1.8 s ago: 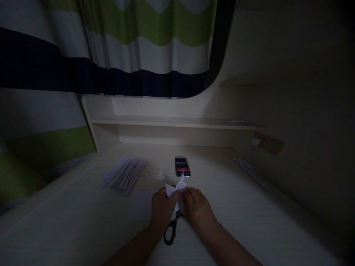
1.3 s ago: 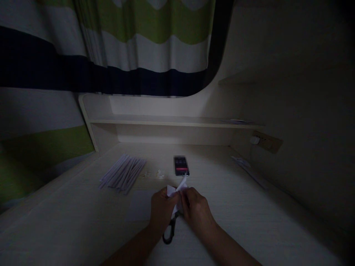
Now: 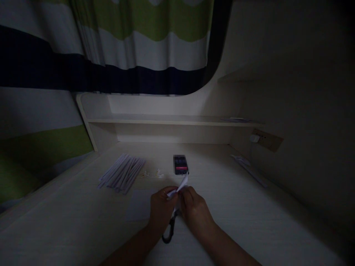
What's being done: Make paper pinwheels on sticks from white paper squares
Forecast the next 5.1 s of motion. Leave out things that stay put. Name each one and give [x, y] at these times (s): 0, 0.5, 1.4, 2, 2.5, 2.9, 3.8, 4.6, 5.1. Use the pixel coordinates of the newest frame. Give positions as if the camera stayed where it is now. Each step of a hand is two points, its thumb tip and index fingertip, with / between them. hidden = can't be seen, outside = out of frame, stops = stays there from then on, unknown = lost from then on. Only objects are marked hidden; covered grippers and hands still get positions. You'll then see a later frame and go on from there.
white paper pinwheel: [178, 190] [178, 190] [181, 188] [182, 190] [182, 190] [182, 188] [181, 188] [181, 195] [180, 198]
left hand: [177, 194]/[179, 189] [178, 194]/[179, 190] [180, 191]/[169, 177] [183, 197]/[172, 170] [182, 198]/[171, 169] [180, 195]/[172, 173] [169, 179]/[166, 168] [177, 197]/[175, 181] [176, 200]/[179, 195]
right hand: [183, 197]/[177, 195] [184, 199]/[177, 194] [184, 191]/[184, 189] [185, 191]/[181, 190] [185, 194]/[183, 196] [185, 205]/[181, 189] [185, 201]/[180, 191] [184, 193]/[180, 191] [183, 195]/[182, 196]

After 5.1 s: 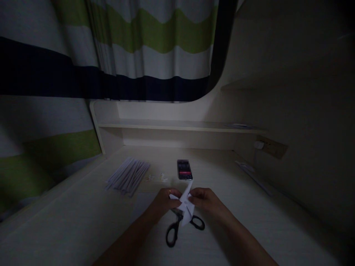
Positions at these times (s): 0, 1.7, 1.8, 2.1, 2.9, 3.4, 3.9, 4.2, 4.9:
white paper pinwheel: [185, 202] [190, 191] [190, 191] [190, 193] [195, 204] [194, 206] [195, 206] [193, 205] [187, 204]
rolled white paper stick: hidden [143, 160] [149, 163] [178, 173] [180, 191] [185, 196] [186, 195] [187, 195] [184, 193]
left hand: [180, 204]/[183, 199] [141, 170]/[141, 169] [151, 174]/[152, 172] [176, 179]/[180, 188] [180, 191]/[185, 193] [182, 194]/[182, 205] [182, 196]/[182, 205] [182, 198]/[183, 207] [184, 197]/[184, 198]
right hand: [187, 199]/[187, 200] [191, 193]/[188, 187] [192, 193]/[189, 187] [193, 194]/[190, 190] [196, 211]/[193, 206] [195, 214]/[194, 205] [196, 214]/[195, 206] [195, 213]/[195, 207] [191, 208]/[192, 199]

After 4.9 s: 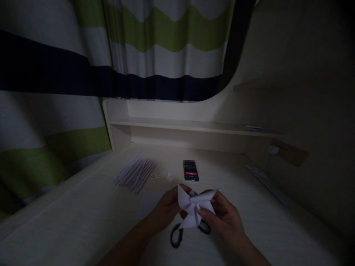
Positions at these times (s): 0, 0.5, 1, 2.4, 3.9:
white paper pinwheel: [195, 206] [196, 207] [196, 205] [178, 181] [179, 163]
rolled white paper stick: [192, 194] [192, 195] [192, 194] [174, 224] [187, 204]
left hand: [193, 199]/[192, 200] [193, 199]/[191, 201] [192, 196]/[192, 201] [180, 179]/[184, 187] [184, 188]/[187, 184]
right hand: [200, 212]/[200, 201] [201, 210]/[201, 205] [202, 208]/[200, 198] [203, 202]/[197, 190] [184, 207]/[182, 207]

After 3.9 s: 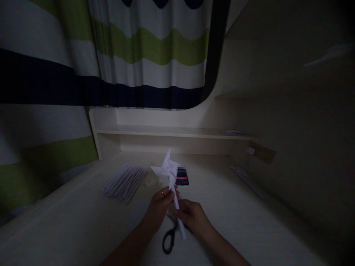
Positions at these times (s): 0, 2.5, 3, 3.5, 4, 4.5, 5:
white paper pinwheel: [168, 169] hidden [225, 171] stops
rolled white paper stick: [177, 208] hidden [233, 186] stops
black-handled scissors: [175, 226] [175, 226] [175, 226] [175, 226] [176, 224] [183, 221] [183, 223]
left hand: [174, 193]/[176, 189] [184, 204]/[184, 205] [174, 197]/[174, 194] [137, 189]/[139, 188] [144, 189]/[144, 191] [158, 206]/[154, 201] [159, 206]/[158, 204]

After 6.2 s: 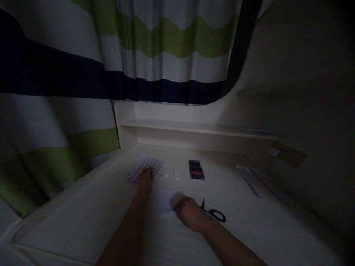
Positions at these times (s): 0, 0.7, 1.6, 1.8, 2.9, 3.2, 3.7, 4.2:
white paper square: [165, 201] [181, 185] [208, 191] [211, 192] [189, 177] [188, 175] [187, 173] [205, 183]
black-handled scissors: [203, 210] [203, 210] [203, 210] [203, 210] [204, 209] [204, 210] [205, 197] [206, 206]
right hand: [179, 212]/[178, 216] [192, 192]/[192, 195] [218, 193]/[215, 193] [219, 194]/[220, 200] [215, 213]/[215, 211] [214, 214]/[215, 211] [222, 204]/[217, 202] [211, 201]/[207, 200]

